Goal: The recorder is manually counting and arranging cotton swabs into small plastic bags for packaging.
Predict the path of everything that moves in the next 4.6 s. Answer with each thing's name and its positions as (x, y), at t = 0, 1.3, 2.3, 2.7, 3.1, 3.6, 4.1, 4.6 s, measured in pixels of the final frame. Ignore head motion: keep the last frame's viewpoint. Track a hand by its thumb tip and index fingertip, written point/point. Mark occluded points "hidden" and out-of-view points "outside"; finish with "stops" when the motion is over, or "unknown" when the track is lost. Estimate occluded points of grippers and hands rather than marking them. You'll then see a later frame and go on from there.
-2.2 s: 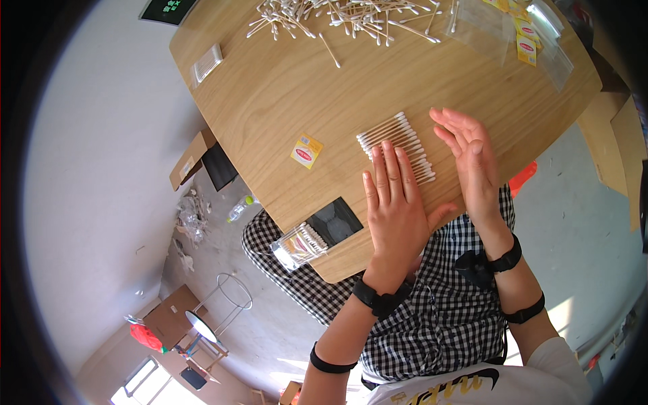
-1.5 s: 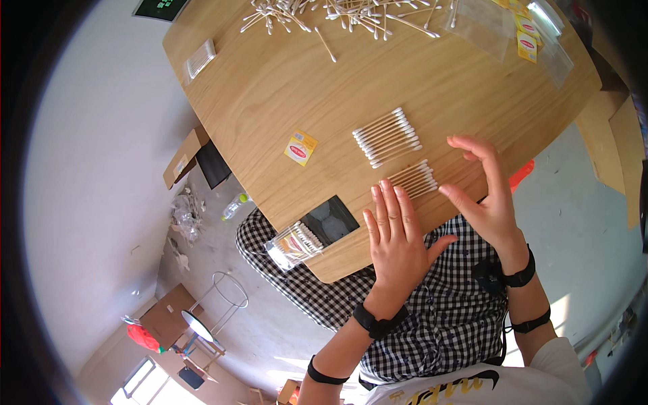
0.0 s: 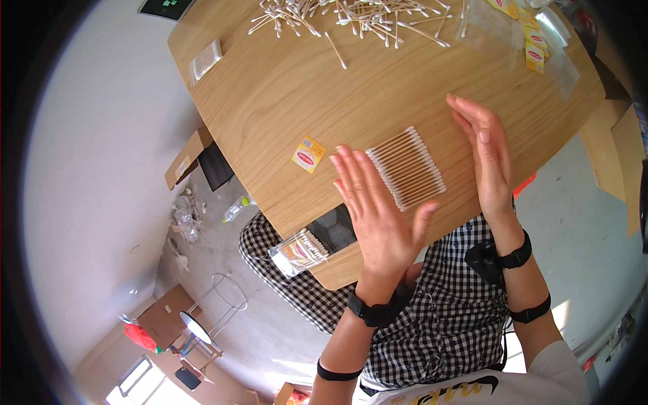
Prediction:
bunch of cotton swabs: hidden hidden hidden hidden hidden (398, 143) (396, 143) (388, 128)
right hand: (487, 131)/(456, 100) (461, 162)/(453, 175) (461, 155)/(446, 160) (460, 156)/(447, 162) (459, 153)/(443, 155) (452, 139)/(439, 146) (449, 145)/(438, 150) (422, 128)/(425, 124)

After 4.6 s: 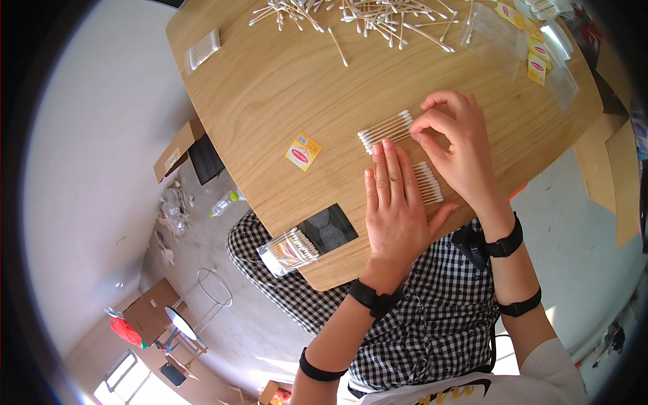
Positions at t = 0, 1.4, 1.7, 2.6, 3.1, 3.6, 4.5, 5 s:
row of cotton swabs: (411, 189) (407, 198) (400, 201) (349, 219) (354, 213) (330, 226) (310, 236) (314, 234)
clear plastic bag of swabs with yellow label: (287, 252) (287, 252) (287, 252) (287, 252) (282, 249) (306, 237) (294, 244) (278, 265)
left hand: (456, 203)/(397, 151) (382, 238)/(338, 188) (369, 227)/(336, 179) (353, 267)/(375, 278) (281, 252)/(290, 246) (277, 212)/(297, 219) (281, 213)/(294, 215) (320, 250)/(285, 224)
right hand: (420, 133)/(423, 130) (459, 147)/(475, 104) (392, 159)/(390, 115) (349, 180)/(320, 150) (355, 173)/(324, 145) (328, 189)/(300, 161) (295, 214)/(269, 192) (308, 224)/(303, 167)

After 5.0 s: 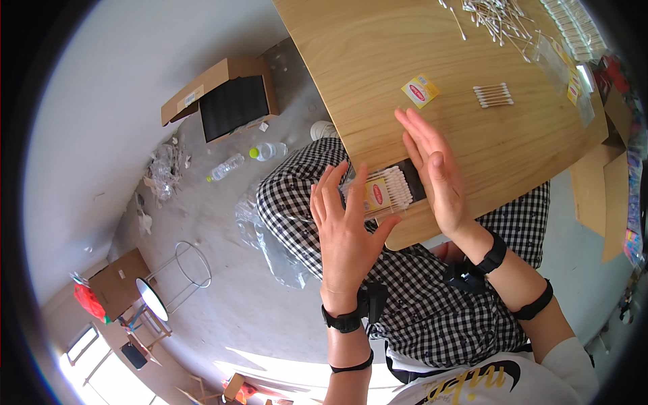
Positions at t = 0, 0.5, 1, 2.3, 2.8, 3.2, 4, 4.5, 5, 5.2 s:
bunch of cotton swabs: (493, 95) (493, 95) (500, 128) (500, 137) (509, 145) (501, 140) (503, 128) (499, 130) (509, 135) (503, 135)
few loose cotton swabs: hidden hidden hidden (487, 63) (490, 62) (498, 134) hidden hidden hidden hidden
left hand: (390, 210)/(364, 170) (389, 214)/(369, 168) (488, 55)/(468, 40) (487, 154)/(491, 123) (491, 161)/(497, 139) (486, 158)/(488, 114) (508, 158)/(485, 103) (510, 161)/(485, 107) (500, 155)/(493, 104) (499, 154)/(488, 104)
right hand: (441, 155)/(411, 109) (426, 147)/(428, 103) (490, 137)/(491, 129) (493, 147)/(493, 120) (487, 80)/(504, 69) (502, 121)/(500, 120) (512, 121)/(514, 112) (513, 121)/(516, 119) (519, 232)/(523, 229) (523, 210)/(526, 203)

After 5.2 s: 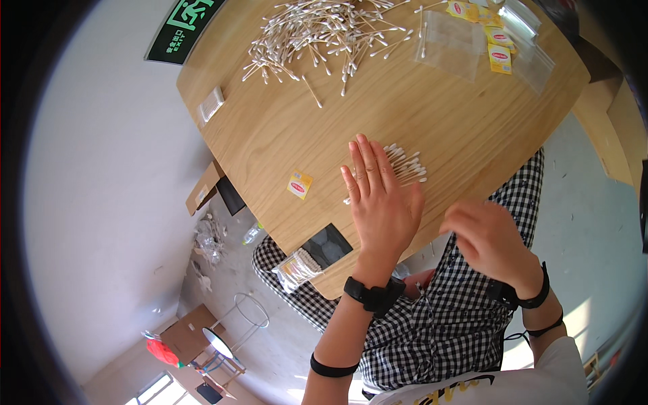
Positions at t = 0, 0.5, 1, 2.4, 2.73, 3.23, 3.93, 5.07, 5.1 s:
bunch of cotton swabs: (398, 168) (397, 170) (400, 172) (407, 187) (402, 187) (381, 191) stops
left hand: (412, 184)/(372, 145) (428, 183)/(379, 146) (429, 180)/(379, 146) (452, 214)/(392, 170) (443, 216)/(383, 172) (373, 232)/(366, 231) (390, 214)/(382, 206) (413, 217)/(359, 187) (397, 220)/(352, 195)
right hand: (452, 235)/(449, 229) (421, 164)/(425, 159) (421, 151)/(427, 147) (526, 128)/(510, 124) (483, 219)/(482, 230) (430, 202)/(427, 192) (454, 180)/(454, 162) (447, 162)/(444, 144) (447, 162)/(444, 144)

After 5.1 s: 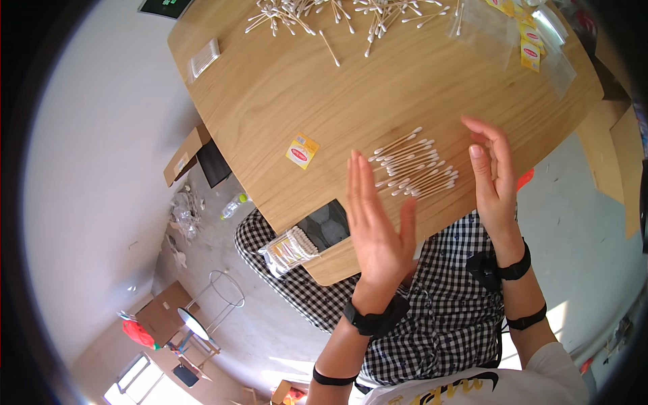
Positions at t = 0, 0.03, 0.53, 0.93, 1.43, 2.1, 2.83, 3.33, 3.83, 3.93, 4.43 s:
bunch of cotton swabs: (413, 166) (413, 166) (413, 166) (403, 167) (406, 167) (401, 173) (407, 168) (404, 170) (400, 174) (401, 175) (403, 182)
single cotton swab: (379, 191) (379, 191) (376, 193) (370, 198) (419, 196) hidden hidden hidden hidden hidden hidden
left hand: (426, 201)/(369, 162) (407, 203)/(360, 171) (370, 198)/(364, 196) (363, 207)/(357, 206) (410, 206)/(401, 200) (372, 208)/(338, 157) (457, 207)/(395, 160) (432, 213)/(353, 164) unknown
right hand: (468, 146)/(465, 127) (467, 146)/(465, 127) (424, 164)/(431, 123) (415, 163)/(421, 119) (481, 157)/(483, 112) (459, 169)/(442, 123) (449, 161)/(454, 157) (547, 172)/(543, 160) (459, 114)/(416, 91) (455, 121)/(411, 99) (473, 155)/(428, 114)

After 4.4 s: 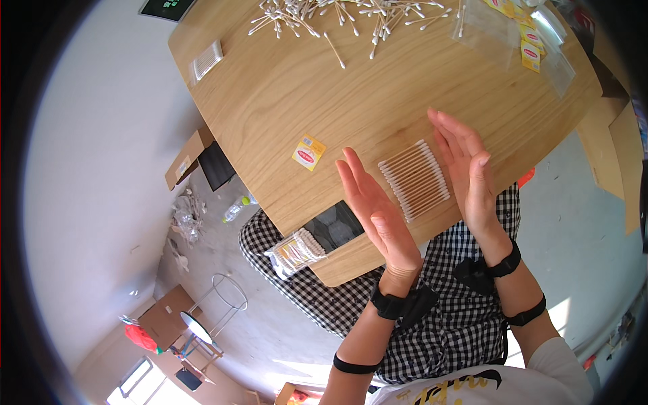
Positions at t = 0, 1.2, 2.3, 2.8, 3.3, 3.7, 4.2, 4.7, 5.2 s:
small row of cotton swabs: hidden hidden hidden hidden hidden (410, 153) (410, 150) (409, 147) (411, 120)
right hand: (483, 155)/(438, 115) (461, 177)/(460, 190) (464, 170)/(454, 178) (463, 166)/(453, 172) (466, 166)/(449, 164) (461, 165)/(448, 162) (456, 165)/(442, 159) (428, 151)/(429, 150) (441, 131)/(435, 108)

